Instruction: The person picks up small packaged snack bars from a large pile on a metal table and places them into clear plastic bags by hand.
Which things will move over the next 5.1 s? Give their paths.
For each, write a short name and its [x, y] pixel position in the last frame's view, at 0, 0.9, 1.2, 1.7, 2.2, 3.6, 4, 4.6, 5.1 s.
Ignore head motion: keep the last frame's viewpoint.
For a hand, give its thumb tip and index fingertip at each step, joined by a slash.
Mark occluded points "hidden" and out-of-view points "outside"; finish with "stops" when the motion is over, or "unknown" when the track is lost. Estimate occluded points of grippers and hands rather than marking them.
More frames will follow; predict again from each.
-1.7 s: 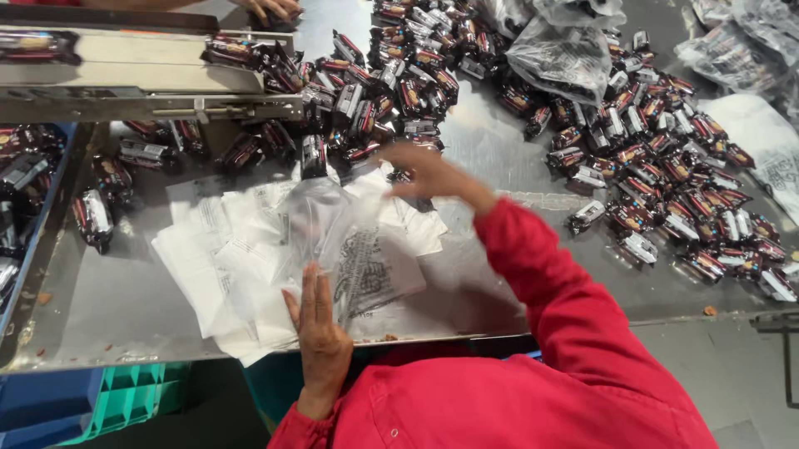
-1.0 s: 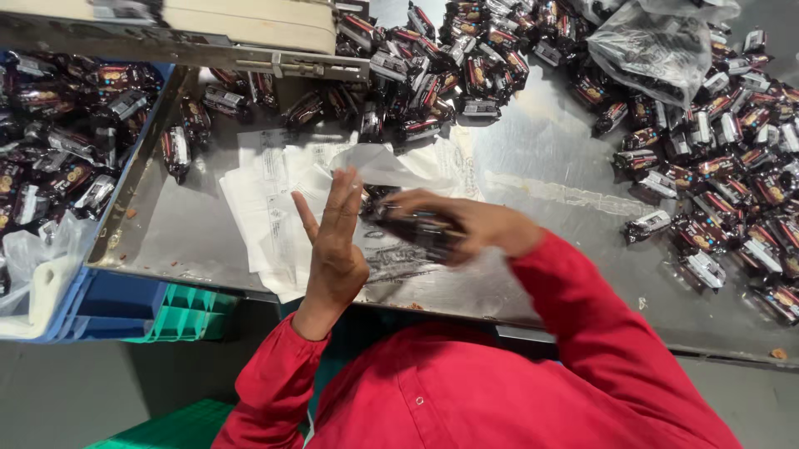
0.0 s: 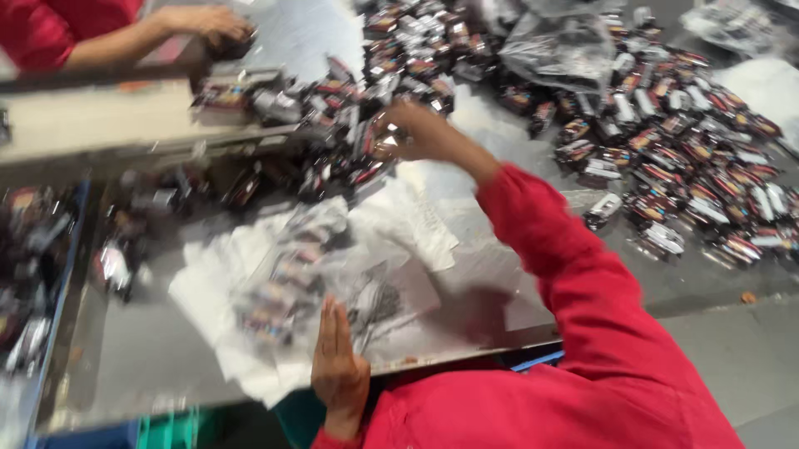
clear printed plastic bag: [306, 274] [332, 265] [329, 277] [340, 272] [353, 258] [322, 290] [310, 286] [327, 353] [320, 364]
bunch of dark wrapped snack bars: hidden [456, 133] [442, 154] [431, 137] [353, 239] [339, 278] stops
bunch of dark wrapped snack bars: hidden hidden hidden hidden hidden [446, 51] [449, 100] [471, 154] [330, 328]
left hand: [336, 349]/[333, 303] [339, 340]/[347, 296] [340, 350]/[351, 299] [347, 337]/[350, 299] [338, 330]/[335, 275] [359, 324]/[360, 309] [360, 324]/[361, 309] [315, 349]/[313, 299] [329, 383]/[292, 331]
right hand: [386, 157]/[373, 132] [435, 150]/[442, 125] [450, 122]/[449, 114] [416, 157]/[417, 121] [363, 306]/[336, 277] [439, 54]/[437, 20] [423, 116]/[427, 96] [468, 178]/[461, 144] [336, 358]/[297, 316]

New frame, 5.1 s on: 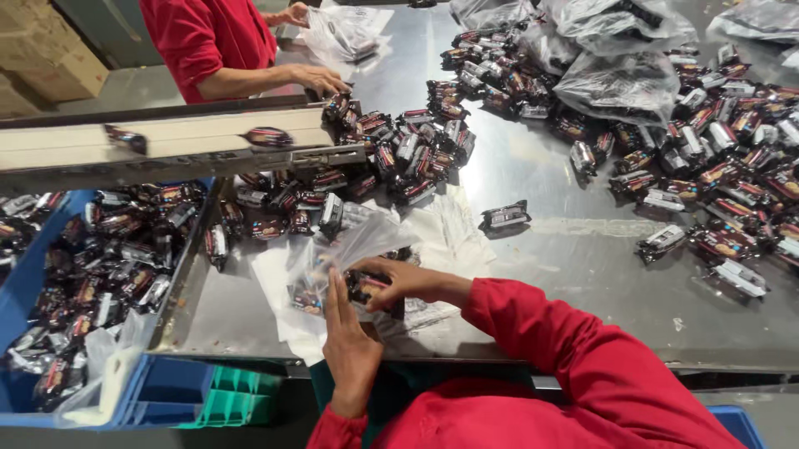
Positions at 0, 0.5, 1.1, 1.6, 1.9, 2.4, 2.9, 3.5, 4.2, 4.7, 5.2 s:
clear printed plastic bag: [347, 259] [324, 253] [301, 242] [309, 234] [396, 142] [594, 107] outside [421, 49] stops
clear printed plastic bag: hidden hidden [396, 262] [396, 262] [396, 262] [396, 262] [396, 262] [396, 262] [396, 262] [396, 262] [371, 259]
bunch of dark wrapped snack bars: [310, 284] [310, 284] [310, 284] [308, 256] [378, 156] [563, 76] hidden hidden hidden hidden hidden
bunch of dark wrapped snack bars: [384, 248] [384, 248] [384, 248] [404, 181] [419, 135] [605, 95] hidden hidden hidden hidden hidden
bunch of dark wrapped snack bars: [371, 284] [376, 287] [343, 271] [390, 207] [425, 160] [618, 114] hidden hidden hidden hidden hidden
loose cluster of dark wrapped snack bars: hidden hidden [291, 208] [291, 208] [291, 208] [291, 208] [291, 208] [290, 191] [438, 152] [455, 176] [455, 176]
left hand: [365, 327]/[340, 273] [367, 338]/[361, 293] [358, 322]/[338, 306] [375, 296]/[366, 279] [385, 308]/[369, 275] [372, 320]/[368, 298] [374, 339]/[374, 316] [373, 310]/[368, 313] [385, 315]/[374, 280] [309, 301]/[293, 276] [363, 357]/[365, 344]
right hand: [372, 308]/[348, 274] [377, 326]/[359, 306] [519, 251]/[450, 250] [350, 246]/[337, 235] [457, 118]/[439, 110] [615, 43]/[607, 64] outside [294, 289]/[256, 280] [380, 182]/[359, 178] [395, 272]/[383, 242] [439, 283]/[418, 255]

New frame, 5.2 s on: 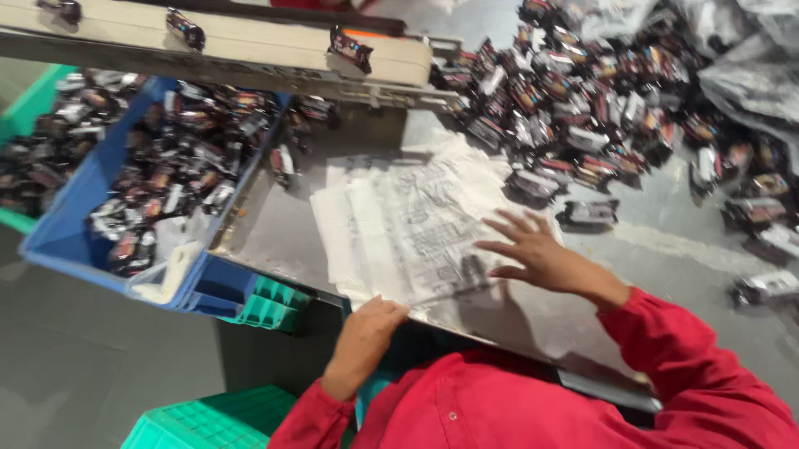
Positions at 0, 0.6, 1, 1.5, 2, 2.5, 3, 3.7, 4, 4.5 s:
clear printed plastic bag: [431, 231] [428, 240] [436, 239] [441, 242] [433, 240] [439, 242] [429, 235] [449, 240] [440, 232] [442, 235]
bunch of dark wrapped snack bars: hidden hidden hidden [537, 215] [518, 206] [465, 184] [445, 210] [505, 300] [478, 274] [520, 289]
left hand: [401, 322]/[406, 311] [392, 303]/[394, 294] [410, 304]/[410, 288] [407, 293]/[411, 284] [407, 293]/[407, 285] [415, 286]/[416, 283] [386, 281]/[407, 258] [401, 290]/[420, 255] [417, 275]/[419, 259] [408, 275]/[411, 235]
right hand: [493, 271]/[478, 236] [554, 240]/[549, 222] [507, 149]/[520, 125] [539, 175]/[530, 142] [515, 227]/[503, 184] [449, 208]/[454, 164] [441, 238]/[432, 199] [503, 343]/[483, 301] [480, 322]/[456, 280] [513, 336]/[499, 293]

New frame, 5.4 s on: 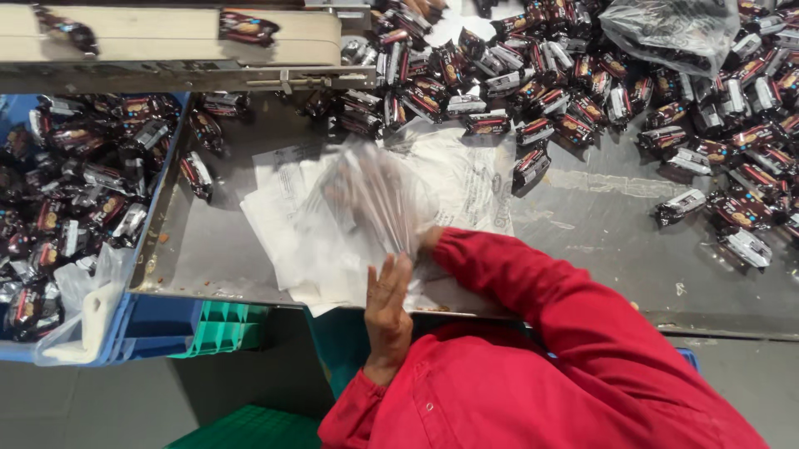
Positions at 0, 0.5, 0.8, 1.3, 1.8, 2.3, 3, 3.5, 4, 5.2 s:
clear printed plastic bag: [368, 212] [365, 211] [365, 203] [362, 199] [346, 209] [309, 216] [329, 201] [327, 214] [316, 216] [326, 198]
bunch of dark wrapped snack bars: [350, 187] [350, 153] stops
bunch of dark wrapped snack bars: hidden [515, 184] [513, 179] [513, 169] [517, 194] [282, 225] [289, 223] stops
bunch of dark wrapped snack bars: hidden hidden hidden hidden hidden hidden hidden [526, 103] [545, 125] [373, 173]
left hand: [386, 295]/[403, 257] [364, 289]/[374, 245] [368, 282]/[382, 242] [369, 275]/[382, 232] [328, 259]/[340, 213] [339, 263]/[341, 218] [351, 266]/[356, 221] [347, 265]/[357, 228] [339, 267]/[348, 227] [353, 276]/[363, 228]
right hand: [343, 243]/[324, 222] [491, 188]/[471, 163] [508, 204]/[505, 170] [528, 132]/[525, 105] [506, 231]/[497, 186] [294, 228]/[277, 215] [427, 180]/[409, 169] [500, 140]/[511, 112] [518, 159]/[511, 123] [375, 230]/[347, 212]

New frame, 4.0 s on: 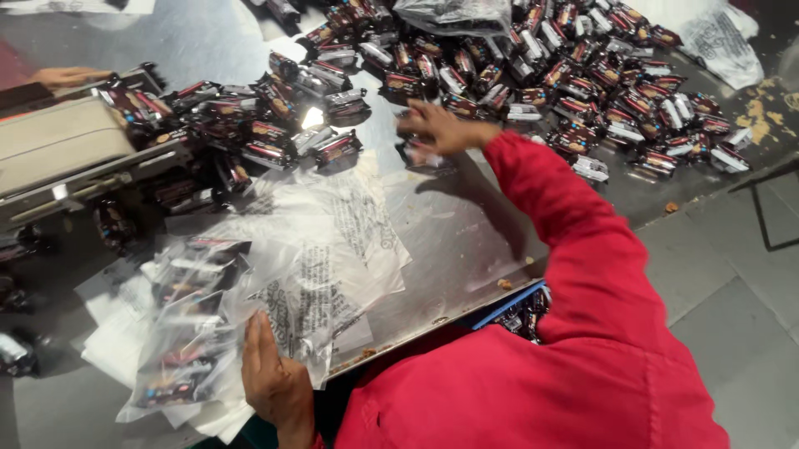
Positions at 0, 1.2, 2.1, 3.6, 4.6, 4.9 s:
clear printed plastic bag: [218, 318] [221, 296] [226, 299] [209, 304] [221, 315] [211, 314]
bunch of dark wrapped snack bars: [422, 143] [250, 272] [240, 281] stops
bunch of dark wrapped snack bars: hidden hidden [403, 141] [263, 298] [276, 342] [276, 342]
left hand: [268, 360]/[261, 314] [287, 363]/[276, 313] [295, 365]/[286, 317] [253, 360]/[222, 312] [281, 376]/[261, 338] [275, 380]/[259, 347]
right hand: [417, 163]/[396, 128] [297, 293]/[258, 290] [411, 112]/[402, 93] [291, 321]/[245, 285] [352, 169]/[364, 146] [384, 221]/[390, 204]

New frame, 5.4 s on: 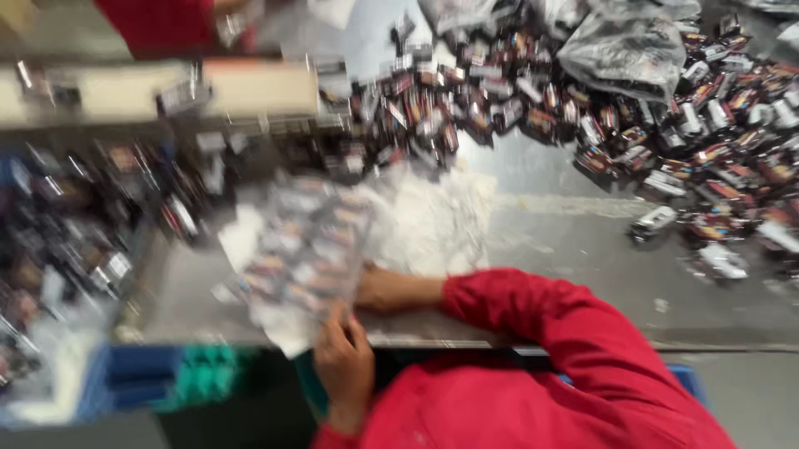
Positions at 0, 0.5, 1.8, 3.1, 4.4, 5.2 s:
clear printed plastic bag: [310, 256] [293, 266] [565, 5] hidden hidden hidden
clear printed plastic bag: hidden hidden [345, 253] [345, 253] [363, 241] [334, 267]
bunch of dark wrapped snack bars: [297, 215] [297, 215] [546, 14] hidden hidden hidden
bunch of dark wrapped snack bars: [275, 272] [275, 272] [547, 26] hidden hidden hidden
bunch of dark wrapped snack bars: [343, 227] [343, 227] [569, 22] hidden hidden hidden
bunch of dark wrapped snack bars: [331, 281] [320, 300] [563, 51] hidden hidden hidden
loose cluster of dark wrapped snack bars: hidden [378, 158] [378, 158] [432, 140] [466, 154] [466, 154]
left hand: [352, 320]/[337, 304] [339, 343]/[319, 321] unknown
right hand: [359, 308]/[332, 300] [371, 313]/[336, 281] outside [393, 120]/[387, 96] [428, 221]/[422, 203] [487, 192]/[493, 167]

